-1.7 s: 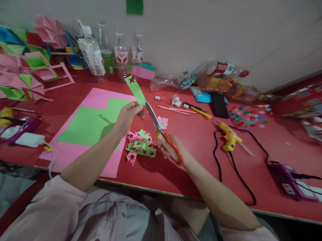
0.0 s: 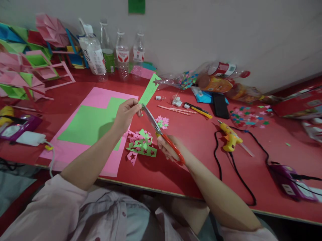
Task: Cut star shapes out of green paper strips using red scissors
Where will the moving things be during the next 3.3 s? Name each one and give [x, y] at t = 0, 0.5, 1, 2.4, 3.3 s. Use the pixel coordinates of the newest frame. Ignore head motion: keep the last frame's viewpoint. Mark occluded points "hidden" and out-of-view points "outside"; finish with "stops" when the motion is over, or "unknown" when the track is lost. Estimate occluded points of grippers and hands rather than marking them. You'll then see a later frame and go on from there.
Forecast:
green paper strip with star cutout: [149, 90] [148, 90] [150, 92] [141, 91] [141, 91]

